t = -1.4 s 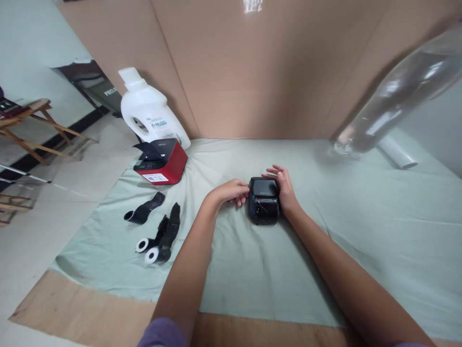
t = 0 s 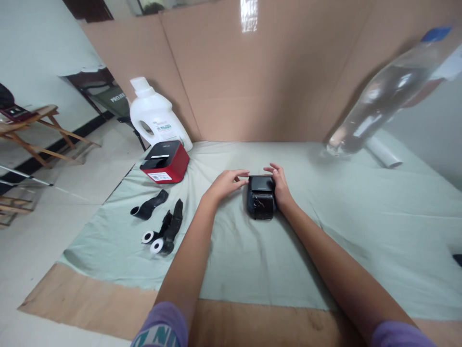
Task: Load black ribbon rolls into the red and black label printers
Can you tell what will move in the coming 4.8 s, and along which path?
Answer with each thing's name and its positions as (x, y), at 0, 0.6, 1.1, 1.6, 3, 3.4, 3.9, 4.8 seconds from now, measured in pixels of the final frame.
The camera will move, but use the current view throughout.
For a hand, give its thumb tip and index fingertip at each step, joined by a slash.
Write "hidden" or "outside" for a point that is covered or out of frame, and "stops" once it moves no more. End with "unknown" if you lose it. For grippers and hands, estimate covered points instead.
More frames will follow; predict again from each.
black ribbon roll with white core: (161, 245) (161, 245) (161, 245) (161, 245) (161, 245) (161, 245) (163, 241) (244, 181)
black ribbon roll with white core: hidden hidden hidden hidden (129, 225) (140, 227) stops
left hand: (248, 182)/(251, 175) (248, 170)/(251, 176) (257, 175)/(256, 179) (262, 188)/(265, 183) (139, 227)/(130, 222) (147, 230)/(142, 224) (162, 253)/(156, 246) (243, 178)/(241, 166)
right hand: (274, 169)/(269, 165) (276, 168)/(269, 165) (275, 169)/(273, 164) (276, 169)/(273, 163) (275, 169)/(271, 166) (273, 169)/(271, 167) (274, 169)/(271, 167) (267, 169)/(260, 169)

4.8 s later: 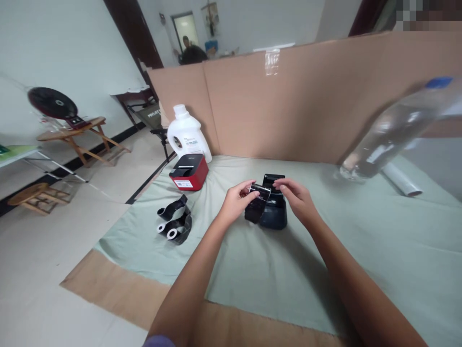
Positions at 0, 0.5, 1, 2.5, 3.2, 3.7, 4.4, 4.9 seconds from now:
black ribbon roll with white core: (259, 195) (267, 199) (269, 197) (274, 200) (273, 205) (274, 208) (273, 209) hidden
left hand: (258, 192)/(256, 182) (267, 200)/(265, 191) (266, 207)/(262, 191) (273, 217)/(272, 217) (276, 228)/(275, 225) (276, 229)/(275, 228) (274, 232)/(275, 230) (271, 236)/(276, 235)
right hand: (280, 187)/(274, 185) (273, 202)/(267, 196) (275, 198)/(269, 192) (274, 202)/(274, 197) (274, 199)/(278, 192) (273, 200)/(287, 175) (275, 191)/(275, 178) (274, 200)/(266, 191)

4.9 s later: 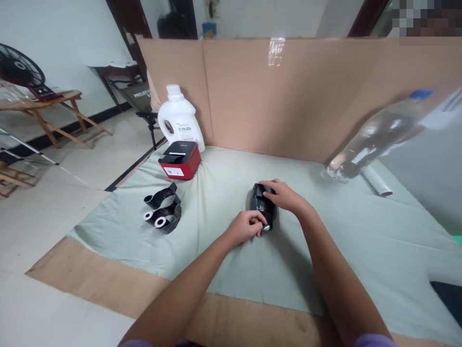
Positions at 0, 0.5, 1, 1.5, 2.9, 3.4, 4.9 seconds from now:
small black label printer: (263, 205) (262, 205) (263, 205) (264, 203) (264, 201) (264, 202) (358, 193)
left hand: (261, 227)/(265, 226) (261, 225)/(266, 226) (262, 225)/(268, 226) (261, 220)/(263, 218) (258, 196)/(260, 184) (258, 194)/(259, 184) (360, 186)/(357, 182)
right hand: (265, 193)/(258, 184) (263, 194)/(260, 185) (265, 194)/(262, 185) (268, 196)/(265, 185) (270, 196)/(266, 183) (261, 194)/(270, 180) (347, 195)/(373, 183)

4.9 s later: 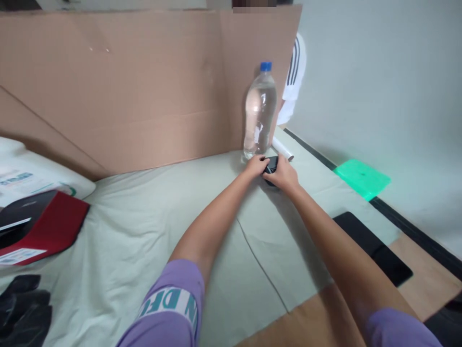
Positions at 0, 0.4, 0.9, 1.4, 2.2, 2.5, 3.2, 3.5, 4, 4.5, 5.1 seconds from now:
red and black label printer: (40, 227) (40, 227) (33, 225) (92, 211) (178, 229) stops
left hand: (270, 161)/(269, 157) (128, 203)/(130, 196) outside/(8, 223) (46, 225)/(61, 200) (140, 254)/(144, 224) (140, 256)/(142, 225) (146, 269)/(138, 237) (143, 270)/(144, 257) (140, 265)/(148, 253) (141, 264)/(146, 257) (142, 260)/(143, 263)
right hand: (264, 174)/(279, 155) (230, 180)/(239, 154) (18, 255)/(57, 210) (87, 244)/(105, 197) (184, 260)/(196, 219) (183, 261)/(196, 221) (184, 261)/(200, 220) (183, 261)/(196, 223) (185, 262)/(192, 228) stops

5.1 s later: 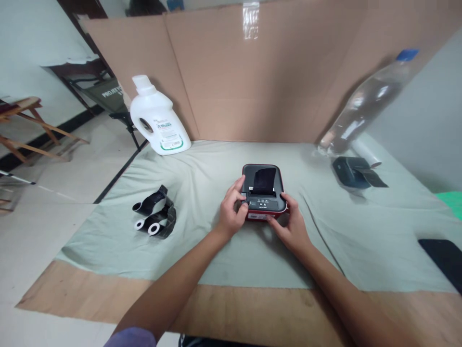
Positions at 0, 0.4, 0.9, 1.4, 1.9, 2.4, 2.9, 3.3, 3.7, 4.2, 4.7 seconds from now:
left hand: (245, 202)/(244, 204) (246, 202)/(244, 203) (245, 203)/(244, 204) (243, 201)/(242, 204) (243, 200)/(243, 203) (244, 201)/(243, 202) (243, 201)/(243, 202) (243, 202)/(245, 199) (245, 203)/(246, 185) (244, 203)/(239, 181) (245, 204)/(245, 182)
right hand: (269, 216)/(280, 193) (268, 216)/(280, 193) (268, 216)/(279, 193) (268, 216)/(279, 193) (269, 216)/(279, 193) (269, 216)/(282, 189) (269, 217)/(283, 187) (269, 216)/(284, 187) (268, 216)/(286, 187) (268, 216)/(286, 187) (284, 209)/(292, 183)

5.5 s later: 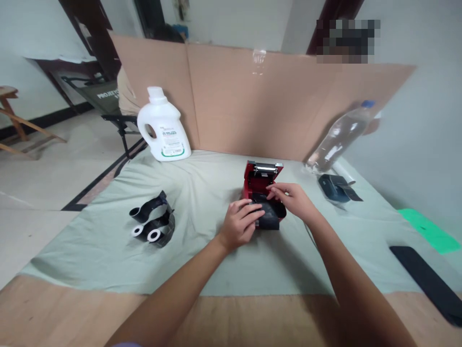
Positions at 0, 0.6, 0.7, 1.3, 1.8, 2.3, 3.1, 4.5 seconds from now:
red and black label printer: (263, 196) (261, 195) (260, 196) (252, 193) stops
wide black ribbon roll: (261, 198) (262, 196) (261, 194) (230, 179) (205, 177) (209, 174) (194, 171) (191, 170)
left hand: (252, 220)/(264, 210) (255, 226)/(268, 213) (255, 227)/(267, 213) (201, 165)/(205, 160) (202, 182)/(210, 163) (212, 187)/(208, 159) (199, 183)/(196, 163) (194, 175)/(191, 167)
right hand: (272, 187)/(264, 191) (258, 198)/(257, 200) (259, 192)/(256, 194) (225, 174)/(225, 163) (206, 175)/(204, 166) (205, 172)/(202, 166) (198, 165)/(200, 164) (201, 175)/(190, 163)

